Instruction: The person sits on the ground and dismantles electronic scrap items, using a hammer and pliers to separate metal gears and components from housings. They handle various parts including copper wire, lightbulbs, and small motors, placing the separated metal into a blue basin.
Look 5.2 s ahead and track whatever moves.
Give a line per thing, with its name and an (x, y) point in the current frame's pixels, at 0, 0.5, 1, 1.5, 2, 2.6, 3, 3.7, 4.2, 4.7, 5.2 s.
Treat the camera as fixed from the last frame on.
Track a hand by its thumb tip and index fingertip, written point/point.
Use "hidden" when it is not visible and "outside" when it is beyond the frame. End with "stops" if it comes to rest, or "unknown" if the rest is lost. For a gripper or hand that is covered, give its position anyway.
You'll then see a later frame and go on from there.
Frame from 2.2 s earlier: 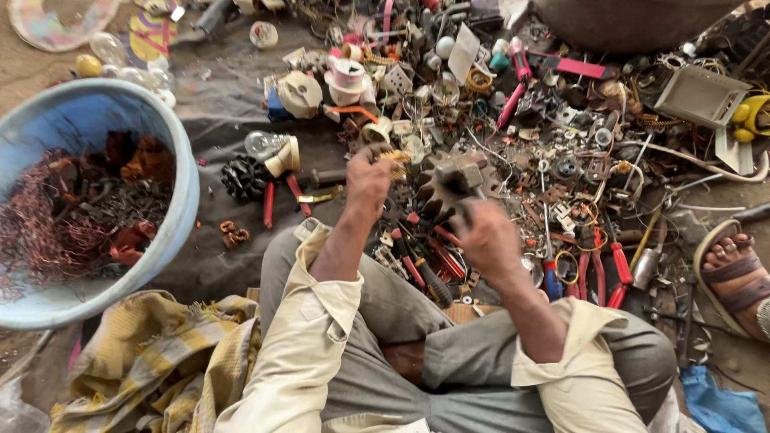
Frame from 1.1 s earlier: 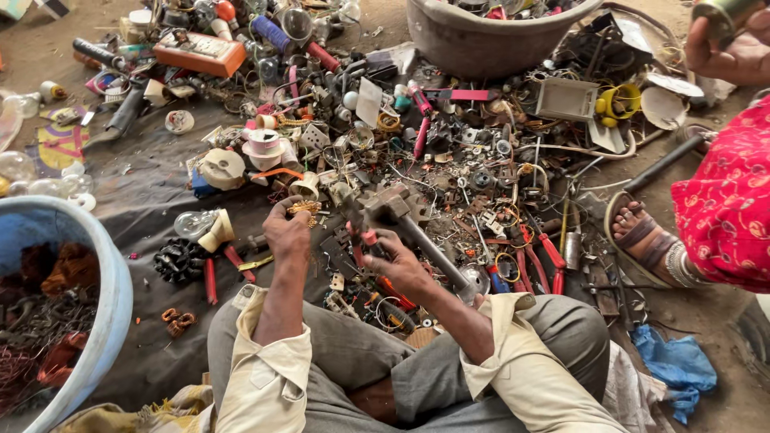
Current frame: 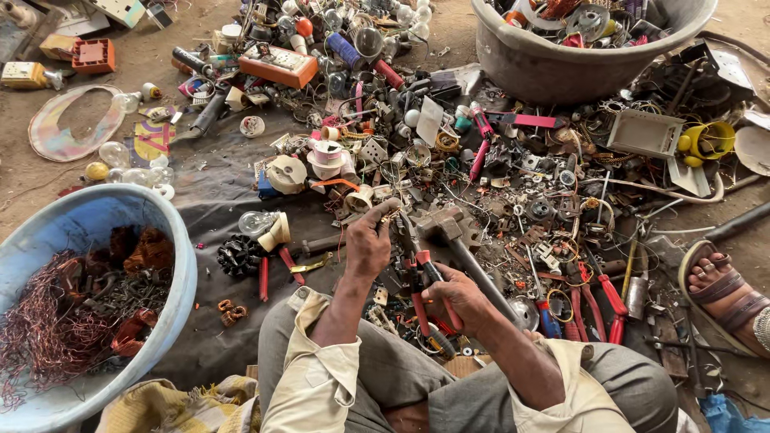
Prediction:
pliers with red and black handles: (419, 265) (425, 258) (421, 265) (407, 264) (422, 309) (418, 318) (412, 281) (399, 269) (401, 271) (401, 275) (407, 278)
small metal part with copper coil: (387, 219) (392, 219) (387, 220) (369, 222) (366, 214) (383, 218) (377, 210) (380, 213) (383, 213) (383, 213) (370, 214)
left hand: (389, 221)/(396, 203) (391, 230)/(401, 214) (393, 210)/(402, 212) (359, 209)/(374, 210) (348, 202)/(364, 196) (378, 208)/(382, 204) (374, 202)/(370, 200) (374, 205)/(373, 206) (375, 205)/(374, 205) (369, 210)/(374, 211) (365, 201)/(362, 198)
right hand: (428, 294)/(417, 272) (428, 292)/(419, 269) (426, 304)/(424, 294) (416, 297)/(409, 273) (443, 328)/(432, 308) (439, 338)/(441, 326) (429, 324)/(408, 286) (403, 302)/(393, 286) (402, 297)/(396, 285) (391, 296)/(390, 294) (408, 311)/(413, 305)

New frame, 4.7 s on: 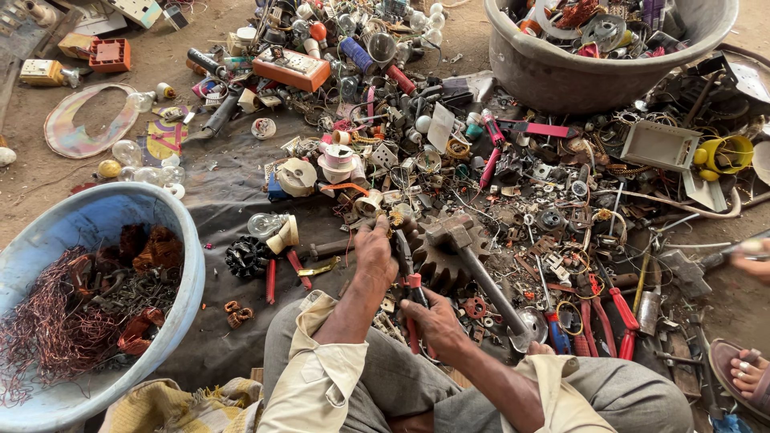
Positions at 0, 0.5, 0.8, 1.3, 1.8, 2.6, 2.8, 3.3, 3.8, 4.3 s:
pliers with red and black handles: (411, 283) (417, 285) (407, 315) (402, 322) stops
small metal part with copper coil: (395, 219) (382, 220) (387, 217) (438, 271) (573, 167) (467, 342) (565, 240) hidden hidden hidden
left hand: (381, 216)/(386, 217) (378, 207)/(375, 204) (383, 212)/(386, 206) (434, 271)/(439, 259) (402, 243)/(402, 244) (410, 260)/(406, 258) (414, 267)/(409, 264) (401, 263)/(394, 266) (445, 281)/(432, 270) (346, 196)/(342, 195)
right hand: (402, 303)/(400, 302) (417, 319)/(422, 313) (421, 339)/(428, 337) (444, 286)/(447, 267) (561, 165)/(567, 158) (467, 347)/(468, 342) (543, 260)/(537, 243) (490, 303)/(504, 282) (475, 306)/(491, 295) (468, 299)/(488, 280)

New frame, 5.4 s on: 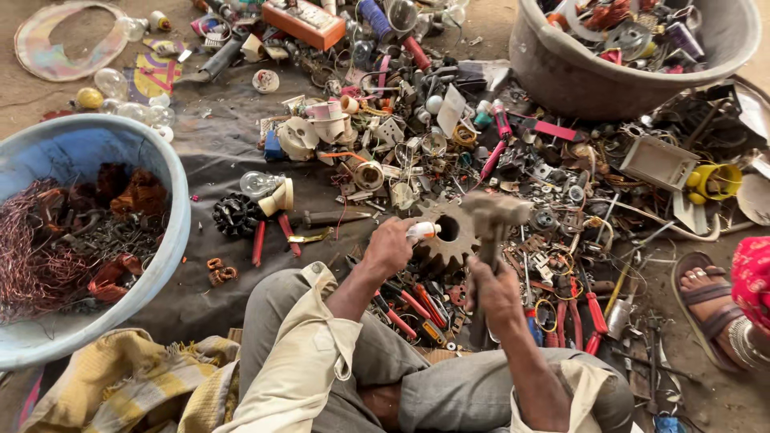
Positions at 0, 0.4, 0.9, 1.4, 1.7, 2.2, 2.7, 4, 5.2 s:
steel hammer: (491, 236) (509, 224) (488, 223) (473, 222) (447, 236) (508, 229) (507, 258) (480, 229) (436, 298)
small white cylindrical component: (421, 231) (423, 227) (421, 230) (417, 224) (414, 231) (423, 227) (423, 225) (425, 227) (449, 241)
left hand: (413, 240)/(417, 221) (413, 238)/(413, 228) (412, 237)/(410, 228) (407, 241)/(406, 232) (403, 242)/(406, 231) (410, 228)/(410, 223) (408, 229)/(410, 225) (417, 237)/(412, 229) (457, 260)/(442, 242)
right hand: (472, 258)/(471, 265) (495, 252)/(481, 253) (483, 255)/(472, 264) (470, 255)/(465, 264) (452, 259)/(454, 260) (493, 263)/(481, 267) (482, 270)/(473, 266) (473, 250)/(475, 259) (447, 256)/(448, 251)

